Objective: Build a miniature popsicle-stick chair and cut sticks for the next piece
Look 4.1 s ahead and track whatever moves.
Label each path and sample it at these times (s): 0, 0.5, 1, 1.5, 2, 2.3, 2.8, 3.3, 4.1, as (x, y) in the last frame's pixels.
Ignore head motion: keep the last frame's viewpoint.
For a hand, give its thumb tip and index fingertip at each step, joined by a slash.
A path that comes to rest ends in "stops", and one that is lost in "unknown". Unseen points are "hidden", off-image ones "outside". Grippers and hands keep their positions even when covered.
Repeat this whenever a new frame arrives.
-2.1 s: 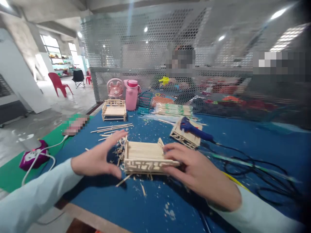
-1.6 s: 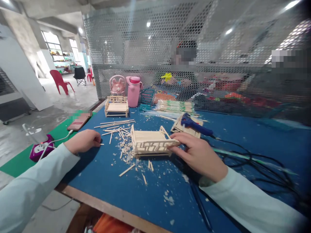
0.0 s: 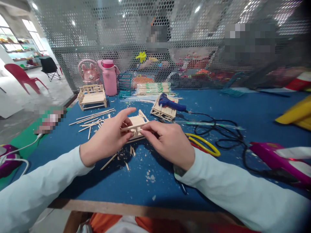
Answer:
miniature wooden stick chair: (133, 127) (133, 127) (135, 128) (132, 131) (131, 131) (131, 130) (132, 130) (133, 130) (125, 127)
short wooden stick: (132, 127) (136, 129) (144, 143) (142, 153) (130, 136) (127, 136) (123, 149) (134, 141) (147, 131)
left hand: (131, 132)/(136, 111) (134, 130)/(138, 128) (132, 141)/(141, 140) (83, 105)/(88, 121) (121, 142)/(123, 122) (125, 136)/(127, 131) (125, 137)/(124, 135) (120, 143)/(122, 135) (116, 134)/(117, 127)
right hand: (143, 131)/(142, 132) (144, 131)/(141, 133) (147, 146)/(142, 145) (146, 152)/(147, 154) (141, 141)/(134, 138) (137, 139)/(131, 138) (140, 152)/(131, 151) (135, 143)/(130, 141) (158, 136)/(152, 137)

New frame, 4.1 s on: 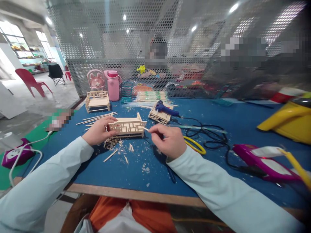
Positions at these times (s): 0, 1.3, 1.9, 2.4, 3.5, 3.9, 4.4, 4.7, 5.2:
miniature wooden stick chair: (126, 127) (127, 121) (129, 131) (131, 134) (124, 115) (139, 123) (136, 134) (137, 133) (140, 135)
short wooden stick: (144, 129) (162, 118) (144, 121) hidden (157, 122) (160, 122) (165, 122) (168, 124) (168, 124)
left hand: (118, 132)/(119, 126) (125, 114)/(123, 116) (127, 119)/(126, 121) (130, 125)/(129, 126) (109, 106)/(112, 109) (127, 125)/(124, 119) (134, 126)/(132, 131) (133, 127)/(132, 127) (130, 130)/(131, 129)
right hand: (153, 134)/(148, 135) (162, 118)/(161, 112) (151, 129)/(144, 126) (146, 130)/(141, 131) (152, 126)/(153, 124) (143, 123)/(149, 120) (141, 134)/(158, 131) (143, 134)/(159, 131) (144, 134)/(160, 132)

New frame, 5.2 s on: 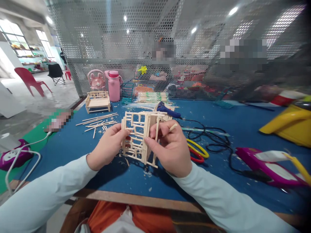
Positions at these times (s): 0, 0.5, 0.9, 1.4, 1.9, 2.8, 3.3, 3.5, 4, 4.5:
miniature wooden stick chair: (141, 138) (141, 140) (143, 138) (136, 145) (139, 142) (139, 139) (139, 134) (138, 135) (131, 126) (137, 133)
short wooden stick: (173, 127) (171, 128) (174, 125) (170, 126) (173, 127) (165, 128) (169, 127) (169, 127) hidden hidden
left hand: (132, 132)/(133, 131) (136, 134)/(137, 136) (126, 120)/(122, 131) (138, 132)/(141, 135) (135, 134)/(130, 140) (136, 139)/(132, 133) (110, 110)/(109, 118) (125, 121)/(130, 123) (131, 126)/(132, 126) (136, 133)/(135, 137)
right hand: (146, 137)/(163, 136) (146, 139)/(164, 134) (150, 136)/(168, 130) (143, 143)/(162, 135) (145, 140)/(165, 134) (148, 138)/(162, 131) (149, 136)/(165, 130) (148, 138)/(164, 132) (142, 136)/(153, 140) (139, 138)/(146, 146)

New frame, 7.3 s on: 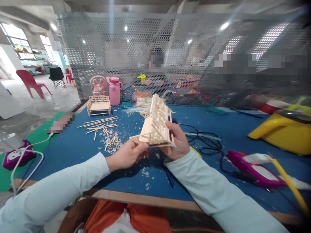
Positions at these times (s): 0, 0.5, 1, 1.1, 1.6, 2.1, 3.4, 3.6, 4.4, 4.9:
miniature wooden stick chair: (155, 126) (154, 122) (170, 117) (169, 118) (169, 121) (165, 125) (132, 115) (136, 118) (143, 124) (142, 126)
left hand: (150, 142)/(147, 154) (137, 140)/(137, 148) (90, 104)/(91, 106) (86, 103)/(89, 106) (102, 125)/(104, 115) (102, 119)/(103, 119) (130, 123)/(131, 119) (131, 125)/(135, 130) (123, 119)/(119, 128) (122, 124)/(122, 130)
right hand: (163, 120)/(148, 121) (162, 120)/(152, 117) (183, 111)/(175, 106) (181, 111)/(172, 107) (180, 114)/(169, 111) (176, 119)/(167, 118) (144, 134)/(141, 131) (146, 130)/(142, 126) (157, 125)/(150, 122) (157, 127)/(148, 122)

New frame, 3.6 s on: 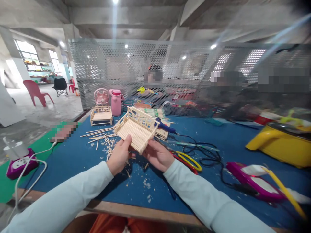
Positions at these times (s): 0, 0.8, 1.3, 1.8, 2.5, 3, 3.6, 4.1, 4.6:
miniature wooden stick chair: (137, 129) (143, 134) (142, 136) (136, 142) (138, 138) (135, 142) (135, 140) (132, 144) (132, 145)
left hand: (132, 135)/(136, 140) (125, 129)/(121, 137) (124, 134)/(123, 140) (125, 136)/(122, 139) (111, 124)/(112, 130) (118, 126)/(118, 130) (124, 129)/(121, 128) (121, 132)/(121, 129) (126, 135)/(124, 134)
right hand: (146, 140)/(143, 137) (156, 135)/(150, 132) (157, 137)/(148, 133) (147, 150)/(145, 137) (149, 144)/(147, 135) (146, 149)/(144, 138) (143, 148)/(144, 137) (138, 156)/(141, 144) (138, 157)/(141, 145)

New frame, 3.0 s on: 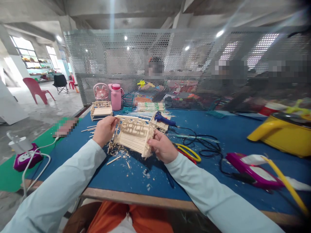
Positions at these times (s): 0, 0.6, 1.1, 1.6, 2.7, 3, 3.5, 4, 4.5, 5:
miniature wooden stick chair: (135, 135) (135, 133) (132, 137) (132, 139) (132, 137) (133, 137) (136, 137) (135, 133) (134, 138) (138, 130)
left hand: (118, 120)/(118, 124) (124, 123)/(121, 123) (121, 127)/(121, 123) (126, 129)/(124, 128) (125, 126)/(123, 123) (118, 126)/(124, 124) (118, 122)/(122, 124) (118, 119)/(118, 121) (123, 124)/(120, 127) (121, 121)/(122, 119)
right hand: (145, 142)/(144, 131) (143, 141)/(144, 131) (138, 148)/(141, 138) (138, 150)/(141, 139) (139, 149)/(141, 139) (139, 147)/(142, 138) (141, 143)/(143, 133) (146, 138)/(142, 130) (141, 144)/(142, 133) (154, 134)/(144, 129)

